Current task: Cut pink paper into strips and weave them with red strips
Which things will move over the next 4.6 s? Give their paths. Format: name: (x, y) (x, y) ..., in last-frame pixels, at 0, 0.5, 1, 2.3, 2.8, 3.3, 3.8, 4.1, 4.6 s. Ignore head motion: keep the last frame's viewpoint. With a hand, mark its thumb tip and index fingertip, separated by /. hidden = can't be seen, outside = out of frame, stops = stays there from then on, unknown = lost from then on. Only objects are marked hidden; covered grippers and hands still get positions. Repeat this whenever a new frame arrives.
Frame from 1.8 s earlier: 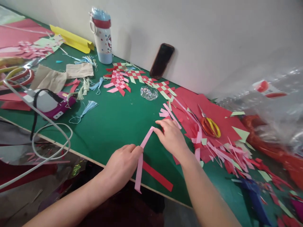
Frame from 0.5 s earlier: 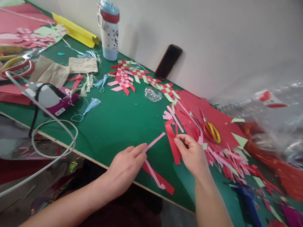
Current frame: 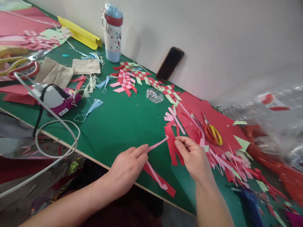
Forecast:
folded pink paper strip: (154, 146) (154, 145) (152, 143) (150, 143) (150, 146) (148, 144) stops
folded red paper strip: (171, 145) (168, 150) (158, 156) (149, 159) (149, 161) (144, 158) (143, 159) (147, 162) (155, 166)
left hand: (142, 158)/(145, 159) (143, 158)/(145, 159) (139, 158)/(146, 154) (140, 157)/(149, 147) (142, 158)/(147, 154) (134, 179)/(141, 163) stops
right hand: (175, 140)/(173, 140) (172, 145)/(169, 145) (160, 151)/(156, 152) (151, 167)/(147, 156) (153, 171)/(148, 158) (151, 167)/(146, 156) (152, 166)/(145, 157) (150, 168)/(145, 158) (158, 167)/(155, 158)

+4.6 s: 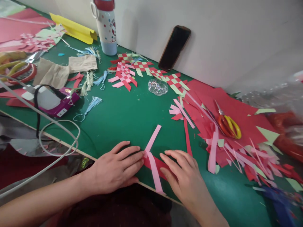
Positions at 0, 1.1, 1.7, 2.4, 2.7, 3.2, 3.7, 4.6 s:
left hand: (138, 179)/(144, 163) (140, 177)/(143, 162) (139, 176)/(144, 163) (139, 177)/(146, 161) (140, 176)/(146, 161) (139, 176)/(148, 160) (135, 185)/(149, 161) (145, 160)/(152, 159)
right hand: (164, 166)/(160, 156) (151, 158)/(146, 148) (154, 158)/(148, 148) (154, 163)/(151, 154) (157, 165)/(150, 157) (170, 151)/(163, 138) (157, 195)/(164, 172) (193, 142)/(192, 136)

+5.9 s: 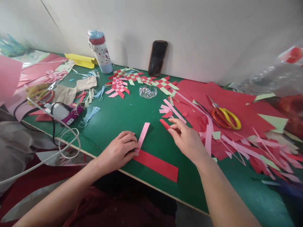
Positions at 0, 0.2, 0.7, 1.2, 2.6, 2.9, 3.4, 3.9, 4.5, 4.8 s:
folded red paper strip: (169, 129) (162, 132) (161, 131) (157, 128) (151, 134) (149, 147) (152, 151) (149, 150) (147, 149) (154, 144)
left hand: (139, 151)/(140, 151) (137, 150)/(139, 141) (136, 149)/(137, 146) (136, 148)/(139, 149) (136, 148)/(138, 148) (135, 148)/(136, 146) (135, 149)/(137, 143) (135, 149)/(137, 146) (137, 150)/(138, 136) (137, 150)/(139, 139)
right hand: (170, 129)/(168, 121) (165, 133)/(161, 123) (163, 131)/(160, 123) (158, 126)/(154, 121) (152, 130)/(150, 129) (150, 143)/(144, 144) (167, 145)/(160, 139) (156, 157)/(149, 150) (151, 158)/(147, 149) (154, 152)/(154, 140)

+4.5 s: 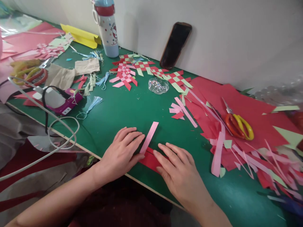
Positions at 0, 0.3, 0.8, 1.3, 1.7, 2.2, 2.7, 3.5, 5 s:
folded pink paper strip: (149, 138) (149, 138) (154, 143) (153, 141) (148, 135) (148, 139) (146, 144) (140, 160) hidden
folded red paper strip: (151, 165) (151, 165) (151, 165) (151, 165) (151, 165) (151, 165) (144, 173) (143, 195) (179, 144)
folded red paper strip: (153, 160) (153, 160) (153, 160) (153, 160) (153, 160) (153, 160) (145, 166) (144, 190) (178, 139)
folded red paper strip: (152, 151) (160, 146) (188, 131) (192, 136) stops
left hand: (142, 152)/(145, 137) (143, 152)/(146, 141) (143, 153)/(143, 147) (142, 152)/(142, 149) (142, 150)/(144, 146) (141, 157)/(143, 144) (138, 185)/(143, 161) (135, 181)/(137, 182) (170, 135)/(167, 140)
right hand: (158, 164)/(154, 153) (162, 157)/(161, 143) (183, 138)/(190, 125) (173, 148)/(165, 141) (155, 158)/(144, 150) (156, 159)/(145, 150) (152, 176)/(146, 163) (160, 193)/(149, 188) (184, 142)/(176, 141)

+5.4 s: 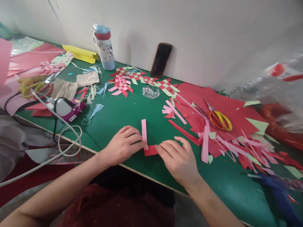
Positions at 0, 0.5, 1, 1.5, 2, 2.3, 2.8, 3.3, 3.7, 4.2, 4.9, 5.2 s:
folded red paper strip: (152, 153) (152, 156) (163, 159) stops
folded red paper strip: (153, 148) (153, 150) (161, 150) (164, 153) stops
folded red paper strip: (184, 132) (184, 132) (184, 132) (184, 132) (184, 132) (184, 132) (184, 132) (184, 132) (184, 132) (179, 127) (166, 125) (159, 132)
folded pink paper strip: (205, 144) (205, 144) (205, 144) (206, 144) (204, 131) (205, 133) (202, 136) (203, 129) (205, 132) stops
left hand: (142, 145)/(146, 145) (142, 175)/(146, 154) (141, 178)/(145, 157) (138, 181)/(147, 158) (137, 177)/(147, 158) (138, 176)/(147, 156) (137, 176)/(146, 156) (137, 180)/(147, 157) (138, 178)/(149, 157) (138, 177)/(149, 157) (138, 175)/(148, 155) (137, 173)/(147, 156)
right hand: (163, 148)/(156, 148) (164, 155)/(154, 151) (178, 167)/(164, 155) (208, 145)/(209, 141) (206, 133)/(206, 127) (206, 137)/(207, 135) (202, 132)/(200, 131) (205, 127)/(203, 124) (228, 130)/(223, 125) (179, 129)/(179, 125) (167, 123)/(167, 127) (160, 130)/(160, 134)

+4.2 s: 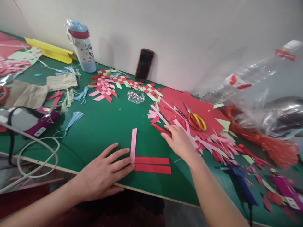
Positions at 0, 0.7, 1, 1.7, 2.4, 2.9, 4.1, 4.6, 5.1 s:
folded red paper strip: (164, 131) (151, 131) (144, 138) (146, 133) (143, 133) (138, 121) (145, 128) (145, 128) (148, 126)
right hand: (164, 133)/(164, 128) (152, 129)/(153, 133) (146, 136)/(146, 140) (148, 131)/(148, 133) (143, 126)/(143, 129) (135, 128)/(135, 130) (140, 156)/(134, 158) (150, 140)/(149, 144) (149, 124)/(149, 126)

